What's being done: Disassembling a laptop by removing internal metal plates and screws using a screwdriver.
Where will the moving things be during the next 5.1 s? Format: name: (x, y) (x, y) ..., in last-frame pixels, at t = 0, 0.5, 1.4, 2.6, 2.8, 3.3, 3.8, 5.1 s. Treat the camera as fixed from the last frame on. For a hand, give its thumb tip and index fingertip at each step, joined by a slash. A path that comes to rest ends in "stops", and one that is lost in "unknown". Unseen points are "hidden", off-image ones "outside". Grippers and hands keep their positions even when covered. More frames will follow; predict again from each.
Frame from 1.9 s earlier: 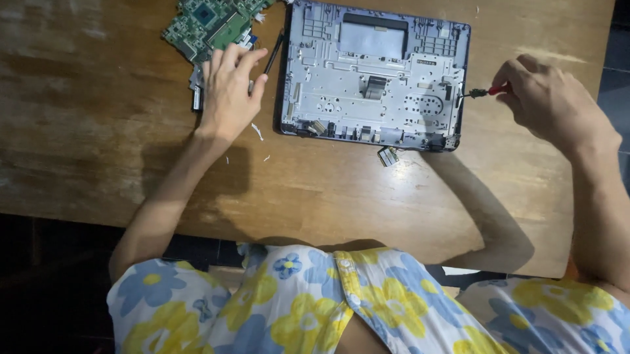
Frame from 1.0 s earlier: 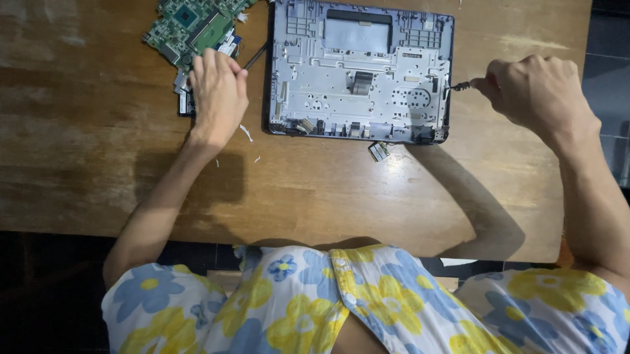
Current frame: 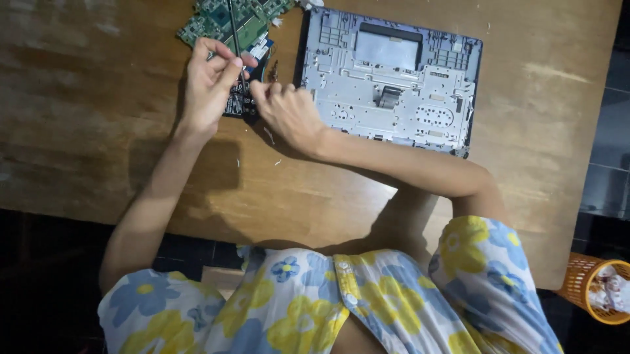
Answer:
thin black brush: (235, 37) (297, 98) (333, 87) (324, 84) (329, 80) (325, 81) (324, 90) (318, 101)
left hand: (240, 63)/(229, 58) (299, 97)/(291, 92) (288, 73)/(294, 53) (286, 110)/(280, 72) (282, 109)/(277, 69) (285, 118)/(279, 74) (284, 115)/(276, 76) (287, 116)/(281, 77)
right hand: (267, 99)/(270, 94) (325, 95)/(314, 81) (318, 96)/(314, 99) (317, 82)/(314, 89) (321, 80)/(315, 85) (320, 80)/(314, 85) (318, 92)/(313, 94) (309, 107)/(310, 112)

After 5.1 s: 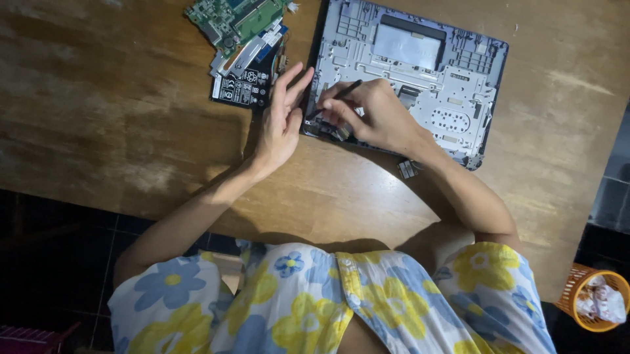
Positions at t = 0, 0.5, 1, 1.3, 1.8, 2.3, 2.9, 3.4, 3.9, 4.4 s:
thin black brush: (335, 98) (345, 82) (343, 82) (347, 74) (345, 80) (339, 46) (359, 30) (351, 30) (359, 7) outside
right hand: (324, 104)/(324, 108) (341, 87)/(333, 88) (334, 86)/(328, 87) (343, 74)/(337, 78) (342, 79)/(335, 83) (331, 45)/(330, 55) (344, 35)/(336, 43) (347, 30)/(339, 35) (354, 2)/(349, 15) outside

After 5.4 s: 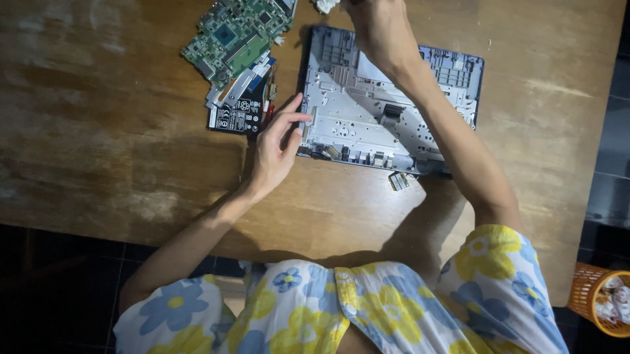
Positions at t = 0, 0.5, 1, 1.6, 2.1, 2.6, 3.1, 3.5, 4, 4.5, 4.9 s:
thin black brush: (347, 13) (347, 16) (353, 20) (346, 18) (352, 11) (359, 4) (338, 30) (342, 31) (348, 31) (337, 19) (341, 7)
left hand: (298, 132)/(309, 120) (297, 131)/(310, 124) (297, 131)/(312, 125) (298, 131)/(312, 126) (298, 131)/(311, 126) (297, 131)/(310, 131) (335, 123)/(351, 97) (307, 24)/outside (310, 55)/(317, 32) (309, 58)/(316, 32) (296, 63)/(314, 30)
right hand: (352, 3)/(347, 8) (349, 17)/(344, 22) (355, 16)/(347, 28) (341, 16)/(338, 27) (351, 5)/(351, 17) (355, 13)/(350, 20) (336, 32)/(335, 37) (357, 34)/(371, 39) (341, 30)/(343, 41) (336, 22)/(335, 33) (341, 20)/(341, 33)

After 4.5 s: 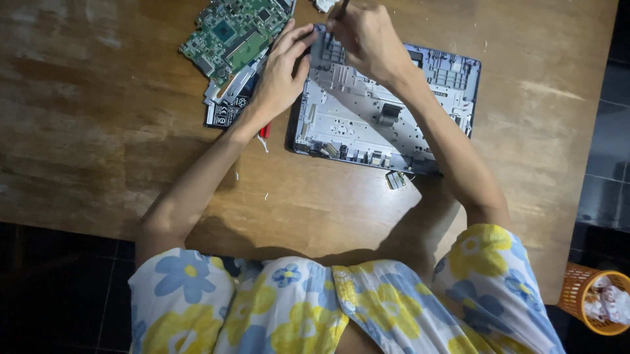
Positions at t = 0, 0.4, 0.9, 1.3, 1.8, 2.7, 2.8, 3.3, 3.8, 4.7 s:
thin black brush: (337, 18) (341, 6) (329, 32) (341, 29) (351, 28) (353, 38) (353, 35) (354, 29) (349, 27) (366, 10)
left hand: (308, 56)/(315, 31) (295, 61)/(314, 29) (298, 60)/(315, 28) (294, 60)/(313, 36) (299, 59)/(315, 29) (313, 62)/(317, 31) stops
right hand: (336, 20)/(335, 32) (341, 19)/(340, 32) (322, 36)/(328, 48) (339, 31)/(335, 42) (340, 32)/(337, 34) (351, 40)/(346, 49) (351, 38)/(344, 45) (352, 33)/(352, 47) (346, 29)/(343, 38) (359, 18)/(356, 28)

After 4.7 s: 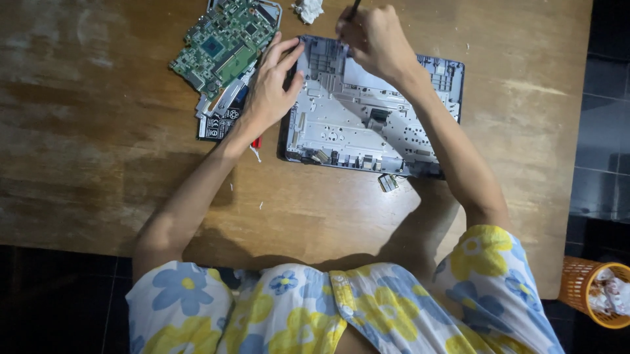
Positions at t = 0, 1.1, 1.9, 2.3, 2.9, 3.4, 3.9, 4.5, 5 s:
thin black brush: (348, 20) (333, 18) (341, 16) (346, 18) (345, 23) (353, 20) (363, 14) (367, 21) (359, 31)
right hand: (342, 28)/(339, 37) (324, 15)/(331, 32) (335, 21)/(338, 34) (345, 21)/(346, 34) (335, 24)/(340, 40) (346, 19)/(351, 36) (360, 13)/(357, 22) (365, 21)/(362, 33) (353, 38)/(353, 50)

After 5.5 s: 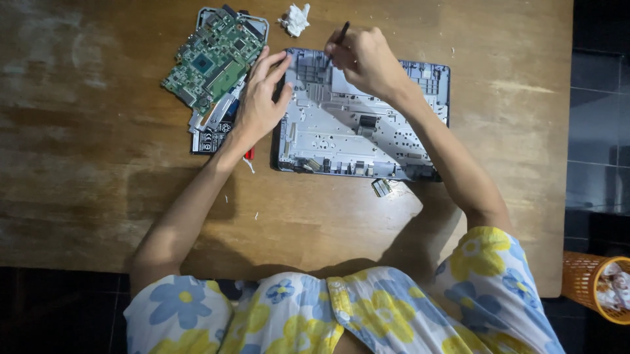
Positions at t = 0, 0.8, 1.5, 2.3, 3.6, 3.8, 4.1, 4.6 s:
thin black brush: (337, 45) (315, 53) (313, 52) (360, 45) (394, 37) (390, 41) (384, 43) (394, 42)
right hand: (328, 49)/(330, 61) (312, 59)/(318, 69) (309, 61)/(312, 71) (359, 43)/(357, 52) (391, 39)/(382, 45) (385, 41)/(379, 49) (383, 42)/(377, 46) (391, 42)/(389, 51)

